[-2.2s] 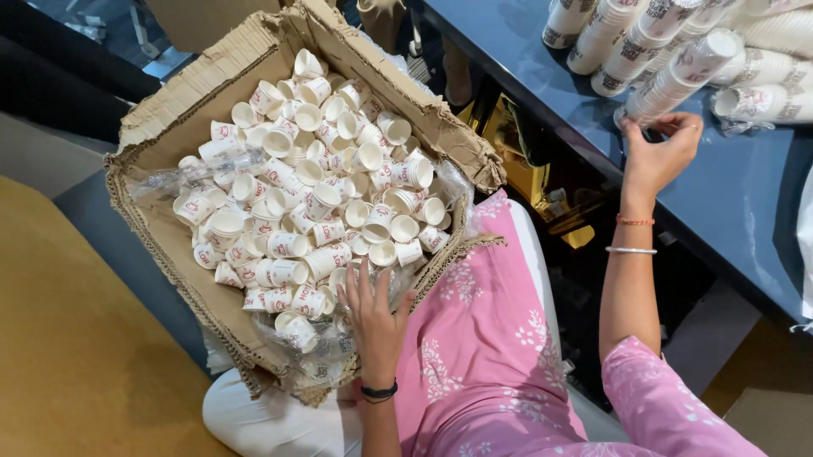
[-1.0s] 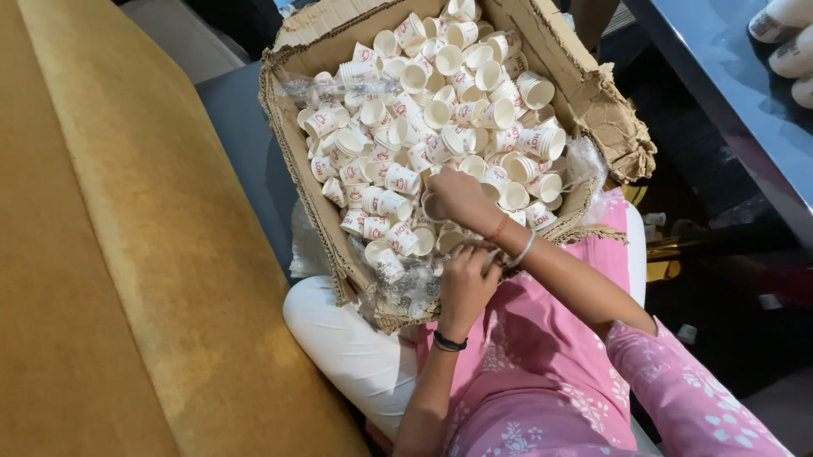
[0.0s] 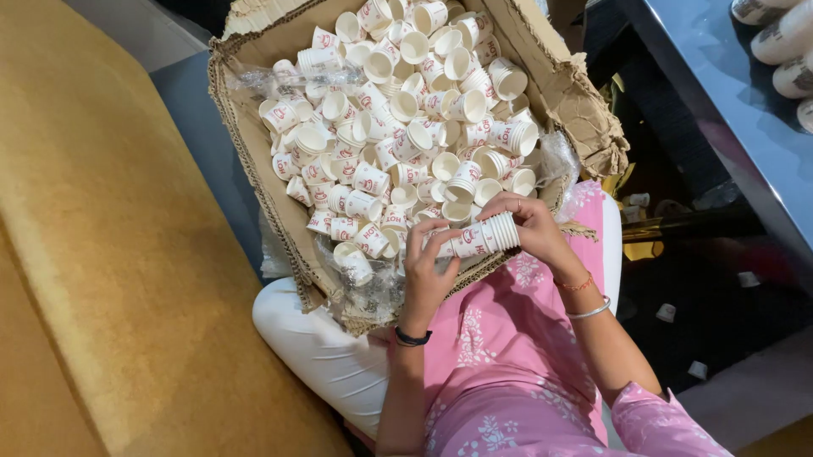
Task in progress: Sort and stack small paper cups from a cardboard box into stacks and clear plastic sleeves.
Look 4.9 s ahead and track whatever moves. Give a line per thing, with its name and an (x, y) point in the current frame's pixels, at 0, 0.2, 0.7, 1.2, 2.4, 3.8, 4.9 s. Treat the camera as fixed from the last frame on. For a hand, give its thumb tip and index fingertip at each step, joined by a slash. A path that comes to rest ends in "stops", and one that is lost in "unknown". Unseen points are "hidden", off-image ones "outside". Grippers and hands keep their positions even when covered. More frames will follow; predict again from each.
stack of white paper cups: (480, 237) (483, 239) (485, 233) (483, 239) (490, 231) (454, 205) (454, 207)
left hand: (456, 255)/(455, 230) (473, 261)/(463, 226) (469, 252)/(440, 228) (484, 266)/(474, 226) (476, 259)/(463, 225) (468, 216)/(449, 178) (453, 219)/(454, 190)
right hand: (491, 231)/(482, 220) (492, 231)/(483, 219) (498, 222)/(499, 211) (494, 227)/(488, 219) (496, 221)/(495, 211) (520, 180)/(524, 168) (506, 194)/(509, 182)

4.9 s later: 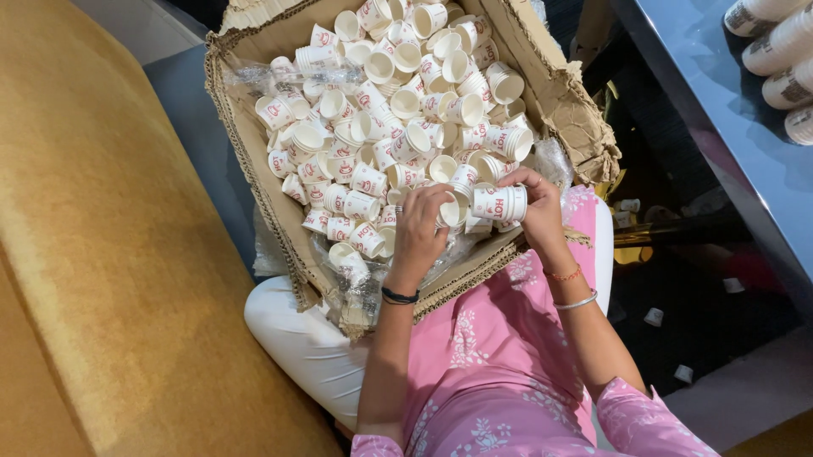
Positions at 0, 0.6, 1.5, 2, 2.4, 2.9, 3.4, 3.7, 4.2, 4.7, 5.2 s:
stack of white paper cups: (447, 211) (469, 217) (464, 215) (436, 207) (459, 212) (463, 206) (462, 208) (464, 211) (465, 214) (456, 212) (464, 217)
short bunch of nested paper cups: (511, 141) (511, 141) (511, 141) (511, 141) (511, 141) (511, 141) (511, 141) (511, 141) (509, 141) (496, 210) (505, 220)
left hand: (446, 223)/(447, 195) (449, 227)/(483, 200) (450, 228)/(470, 187) (439, 213)/(429, 174) (433, 218)/(453, 187) (447, 222)/(449, 186) (445, 226)/(460, 187) (448, 228)/(463, 183) (447, 229)/(465, 182) (434, 216)/(453, 181) (438, 222)/(461, 182)
right hand: (498, 199)/(502, 187) (493, 204)/(491, 196) (488, 207)/(472, 175) (479, 188)/(478, 177) (498, 198)/(495, 194) (510, 193)/(504, 185) (514, 189)/(508, 182) (515, 188)/(515, 180) (530, 159)/(517, 145) (511, 200)/(508, 192) (529, 209)/(516, 199)

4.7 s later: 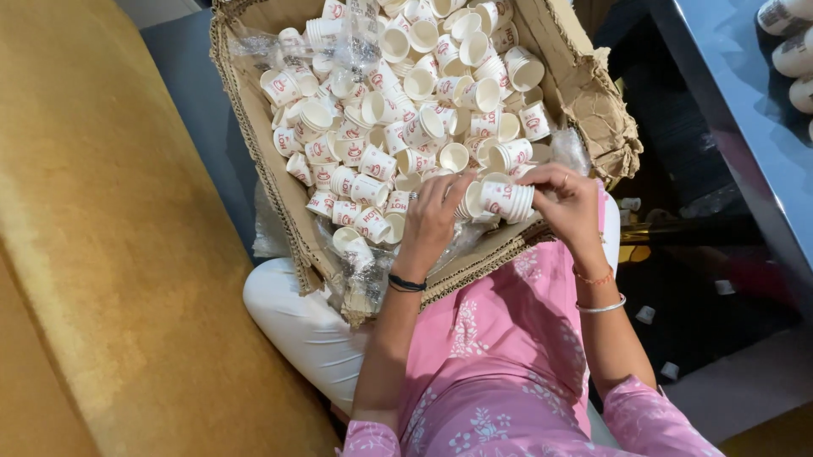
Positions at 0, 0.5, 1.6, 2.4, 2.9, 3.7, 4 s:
stack of white paper cups: (467, 201) (476, 207) (474, 199) (474, 202) (474, 202) (449, 180) (453, 183)
white paper cup with red print: (511, 155) (511, 155) (510, 157) (510, 203) (517, 198) hidden hidden
white paper cup with red print: hidden hidden hidden hidden hidden (499, 182) (498, 165)
left hand: (444, 204)/(467, 169) (448, 210)/(476, 170) (461, 216)/(471, 166) (444, 210)/(468, 166) (448, 211)/(468, 167) (445, 204)/(427, 154) (444, 205)/(438, 157)
right hand: (525, 191)/(522, 182) (543, 202)/(532, 191) (528, 157)/(530, 147) (528, 192)/(525, 182) (537, 185)/(532, 173) (508, 192)/(501, 189) (517, 179)/(518, 170)

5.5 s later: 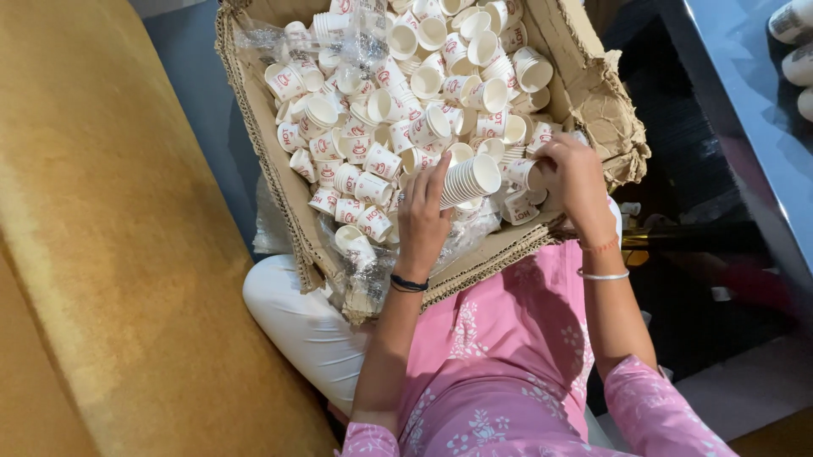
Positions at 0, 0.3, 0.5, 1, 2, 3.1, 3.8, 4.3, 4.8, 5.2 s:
stack of white paper cups: (466, 182) (470, 190) (491, 200) (509, 223) (582, 235) (596, 224) (563, 237) (522, 250) (523, 256) (513, 268)
clear plastic sleeve: hidden hidden hidden hidden (433, 223) (414, 118) (423, 107) (494, 143) (501, 160) (478, 164)
white paper cup with red print: (528, 175) (531, 189) (530, 195) hidden hidden hidden hidden hidden hidden hidden
left hand: (452, 206)/(445, 155) (434, 200)/(451, 161) (447, 210)/(465, 169) (483, 215)/(493, 180) (434, 235)/(434, 232) (441, 151)/(435, 143) (443, 163)/(436, 154) (467, 206)/(468, 197) (465, 208)/(468, 198) (477, 237)/(479, 228)
right hand: (542, 165)/(537, 155) (563, 176)/(554, 165) (543, 175)/(531, 164) (557, 209)/(526, 165) (626, 232)/(588, 200) (637, 236)/(610, 200) (601, 239)/(578, 214) (556, 265)/(533, 237) (544, 273)/(531, 244) (508, 300)/(521, 232)

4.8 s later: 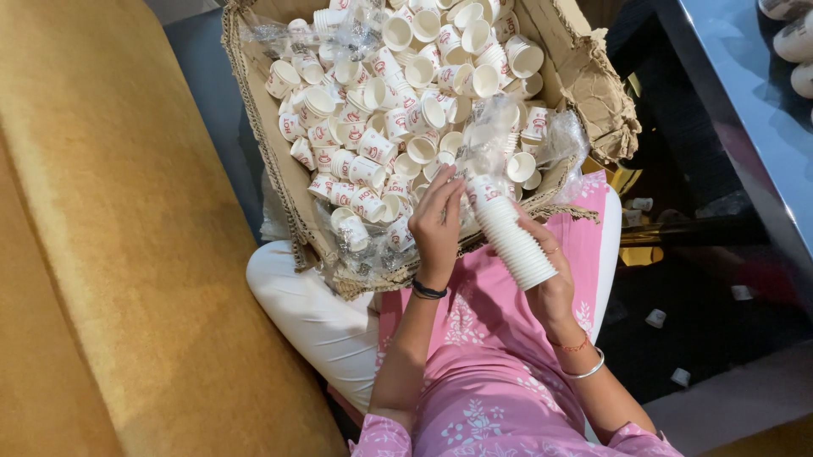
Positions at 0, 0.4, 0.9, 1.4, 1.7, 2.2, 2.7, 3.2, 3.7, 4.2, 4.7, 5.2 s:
stack of white paper cups: (511, 234) (500, 244) (491, 247) (491, 245) (496, 241) (500, 249) (483, 239) (487, 237) (494, 228) (507, 210) (516, 205) (514, 213)
clear plastic sleeve: (486, 140) (464, 144) (459, 153) (440, 127) (388, 165) (390, 167) (417, 155) (434, 173) (470, 198) (510, 214) stops
left hand: (453, 189)/(456, 178) (465, 216)/(468, 207) (452, 217)/(452, 206) (442, 225)/(440, 219) (446, 228)/(442, 221) (416, 215)/(412, 212) (433, 221)/(430, 217) (464, 240)/(457, 238) (495, 266)/(489, 263) (525, 261)/(514, 233) (506, 225)/(513, 202) (513, 252)/(524, 233)
right hand: (532, 249)/(519, 222) (496, 275)/(507, 208) (488, 269)/(493, 216) (490, 263)/(496, 223) (499, 259)/(502, 219) (511, 243)/(492, 229) (489, 260)/(490, 220) (493, 258)/(496, 213) (491, 260)/(536, 209) (531, 242)/(544, 232) (535, 266)/(533, 250) (523, 265)/(536, 253)

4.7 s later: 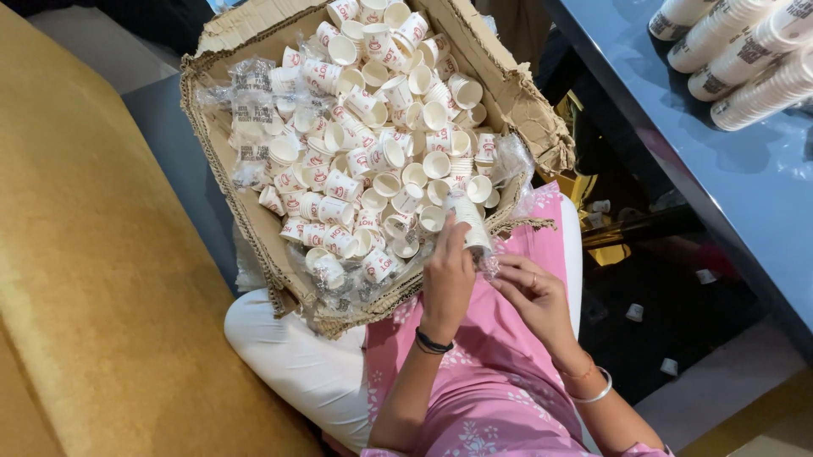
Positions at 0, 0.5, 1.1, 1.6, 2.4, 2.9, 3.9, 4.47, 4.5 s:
stack of white paper cups: (470, 228) (471, 237) (666, 199) outside outside (805, 35) hidden hidden hidden
clear plastic sleeve: (471, 232) (471, 237) (666, 199) outside outside (805, 35) hidden hidden hidden
sleeved stack of cups: (765, 93) (765, 93) (765, 93) (765, 93) (795, 27) (772, 16) hidden hidden hidden
sleeved stack of cups with black print: (743, 57) (743, 57) (743, 57) (743, 57) (741, 27) (727, 13) hidden hidden hidden
sleeved stack of cups: (711, 34) (711, 34) (711, 34) (711, 34) (688, 27) (677, 18) hidden hidden hidden
left hand: (464, 248)/(467, 226) (474, 273)/(480, 254) (479, 260)/(447, 226) (465, 269)/(451, 235) (464, 269)/(450, 237) (461, 274)/(446, 240) (476, 277)/(452, 251) stops
right hand: (497, 284)/(492, 269) (487, 284)/(497, 271) (604, 224)/(643, 195) (773, 154)/(812, 163) (711, 55)/outside (716, 37)/outside (427, 116)/(425, 81) (436, 107)/(441, 108) (438, 107)/(443, 108)

